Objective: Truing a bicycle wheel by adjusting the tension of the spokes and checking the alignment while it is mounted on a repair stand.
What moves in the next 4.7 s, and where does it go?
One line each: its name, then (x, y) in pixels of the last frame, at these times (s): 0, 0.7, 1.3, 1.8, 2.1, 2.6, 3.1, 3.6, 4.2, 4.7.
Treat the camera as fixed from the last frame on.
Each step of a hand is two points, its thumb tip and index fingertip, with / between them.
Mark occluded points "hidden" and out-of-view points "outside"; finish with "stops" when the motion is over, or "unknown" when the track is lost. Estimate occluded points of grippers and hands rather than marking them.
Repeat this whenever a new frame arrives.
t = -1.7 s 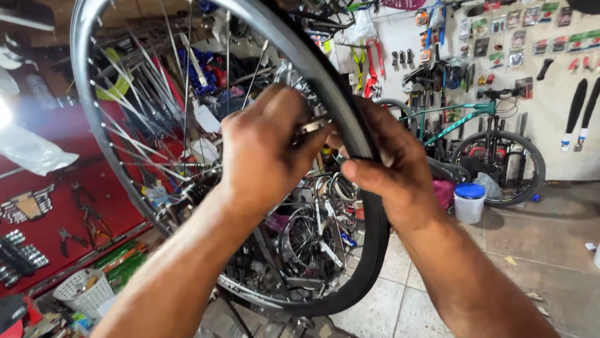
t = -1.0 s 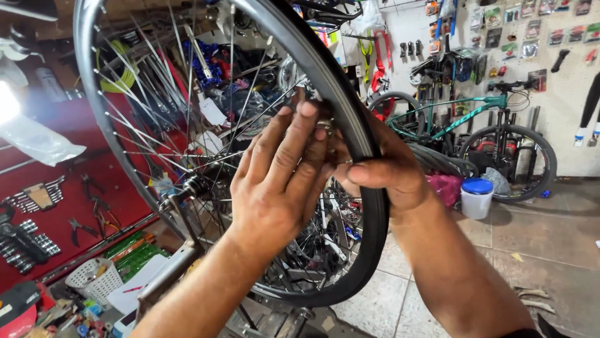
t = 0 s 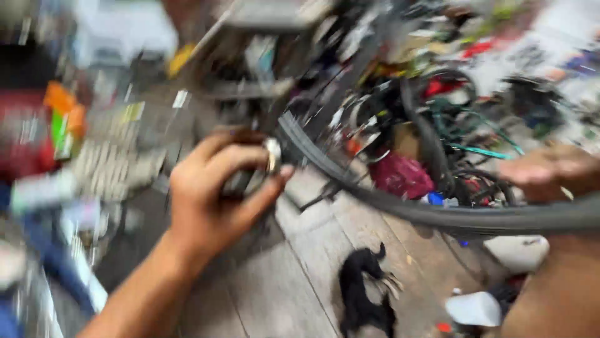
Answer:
black spoked bicycle wheel: (422, 94) (327, 127) (337, 118) (345, 109) (323, 119) (335, 100) (429, 27) outside outside outside
round metal spoke wrench: (270, 156) (177, 221) (183, 227) (186, 228) (184, 229) (179, 228) (257, 179) outside outside outside
left hand: (282, 174)/(262, 167) (187, 221)/(176, 222) (192, 224)/(179, 224) (194, 224)/(181, 226) (193, 227)/(180, 230) (190, 226)/(177, 229) (267, 197)/(258, 181) outside outside outside
right hand: (598, 202)/(554, 166) (349, 130)/(300, 156) (391, 135)/(347, 173) (356, 116)/(325, 140) (298, 102)/(275, 109) (321, 111)/(289, 134) (490, 185)/(417, 187) outside/(519, 179) outside outside

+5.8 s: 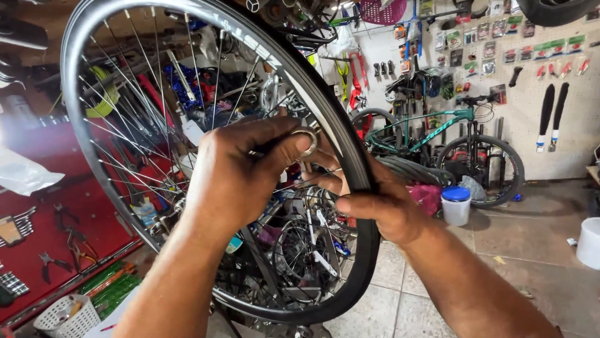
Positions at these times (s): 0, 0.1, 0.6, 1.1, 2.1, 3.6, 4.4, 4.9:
round metal spoke wrench: (304, 142) (305, 143) (309, 145) (311, 138) (306, 140) (317, 151) (300, 127) (298, 122)
left hand: (309, 143)/(309, 132) (309, 140)/(308, 121) (304, 145)/(300, 126) (322, 154)/(314, 134) (309, 147)/(302, 120) (321, 151)/(307, 158) (293, 133)/(296, 117) (283, 121)/(287, 120)
right hand: (339, 204)/(322, 139) (340, 205)/(326, 140) (343, 206)/(327, 143) (343, 202)/(330, 140) (333, 201)/(324, 123) (344, 185)/(349, 133) (343, 215)/(318, 160) (341, 215)/(320, 158)

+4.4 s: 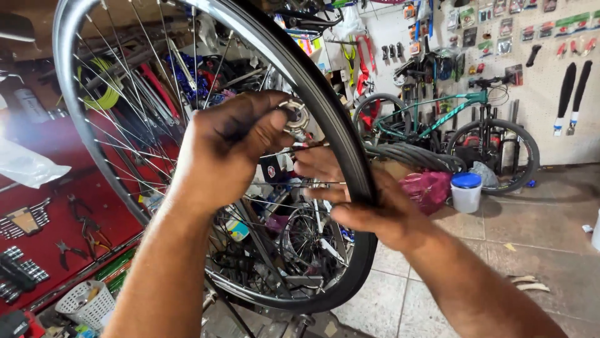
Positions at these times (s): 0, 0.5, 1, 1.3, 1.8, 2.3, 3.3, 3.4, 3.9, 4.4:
black spoked bicycle wheel: (216, 146) (213, 153) (208, 151) (209, 152) (211, 155) (209, 156) (216, 152) stops
round metal spoke wrench: (293, 115) (291, 110) (292, 145) (300, 140) (308, 137) (306, 141) (287, 142) (285, 137) (311, 167) (310, 157)
left hand: (285, 122)/(289, 105) (275, 110)/(280, 108) (303, 150)/(283, 137) (314, 149)/(298, 127) (318, 135)/(288, 136) (306, 157)/(302, 151) (290, 153)/(283, 126) (288, 153)/(284, 131) (325, 170)/(312, 149) (337, 168)/(302, 149)
right hand: (340, 206)/(314, 149) (338, 206)/(315, 147) (330, 194)/(314, 143) (330, 197)/(315, 145) (331, 187)/(326, 131) (330, 202)/(314, 121) (327, 186)/(306, 127) (333, 169)/(299, 123) (344, 126)/(309, 126) (346, 124)/(306, 120)

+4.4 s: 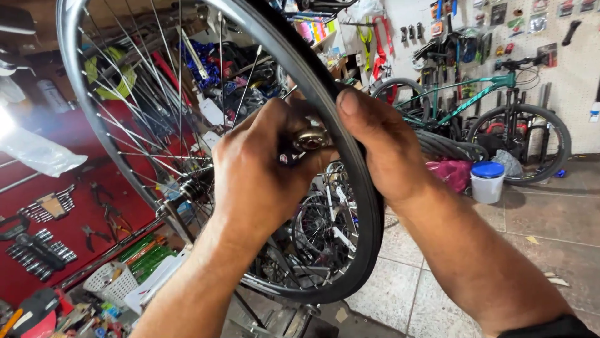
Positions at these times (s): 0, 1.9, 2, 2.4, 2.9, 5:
black spoked bicycle wheel: (220, 139) (244, 174) (250, 178) (314, 190) (301, 216) (330, 142)
round metal spoke wrench: (311, 138) (306, 128) (295, 137) (256, 325) outside outside
left hand: (339, 150)/(303, 129) (313, 132)/(301, 121) (311, 149)/(298, 128) (217, 273)/(204, 269) outside (271, 336)/outside
right hand: (347, 102)/(307, 99) (330, 155)/(334, 100) (331, 137)/(327, 111) (365, 183)/(360, 182) outside (477, 164)/(434, 138)

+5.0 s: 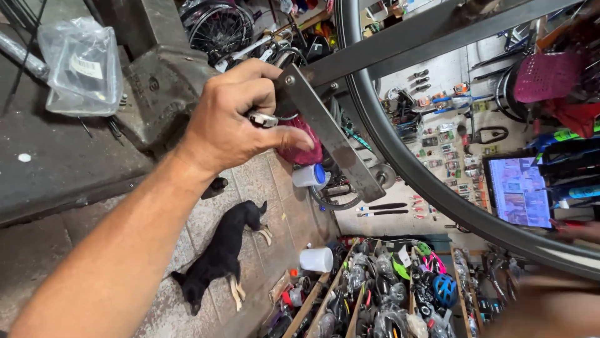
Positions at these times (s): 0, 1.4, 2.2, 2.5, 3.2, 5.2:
round metal spoke wrench: (262, 119) (251, 117) stops
left hand: (308, 142)/(269, 121) (295, 136)/(245, 118) (295, 132)/(246, 117) (295, 133)/(246, 119) (295, 134)/(245, 118) (292, 130)/(244, 118)
right hand: (535, 264)/(558, 228) outside/(594, 235) outside/(588, 229) outside/(592, 234) outside/(594, 236) outside/(595, 288)

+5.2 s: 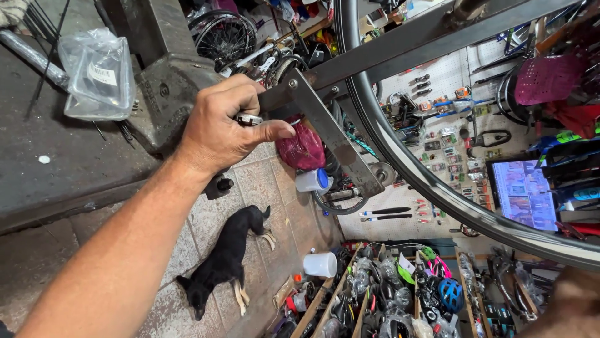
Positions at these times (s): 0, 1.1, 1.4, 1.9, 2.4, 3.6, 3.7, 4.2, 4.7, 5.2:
black spoked bicycle wheel: (483, 94) (482, 89) (490, 85) (576, 78) outside outside outside outside outside outside
round metal spoke wrench: (248, 119) (246, 115) (248, 115) (214, 107) outside outside outside outside outside outside
left hand: (290, 134)/(244, 123) (289, 130)/(242, 118) (287, 130)/(246, 119) (208, 101)/(210, 96) outside outside outside outside outside outside
right hand: (599, 282)/(595, 289) outside (554, 132)/(505, 168) outside outside outside outside outside outside outside

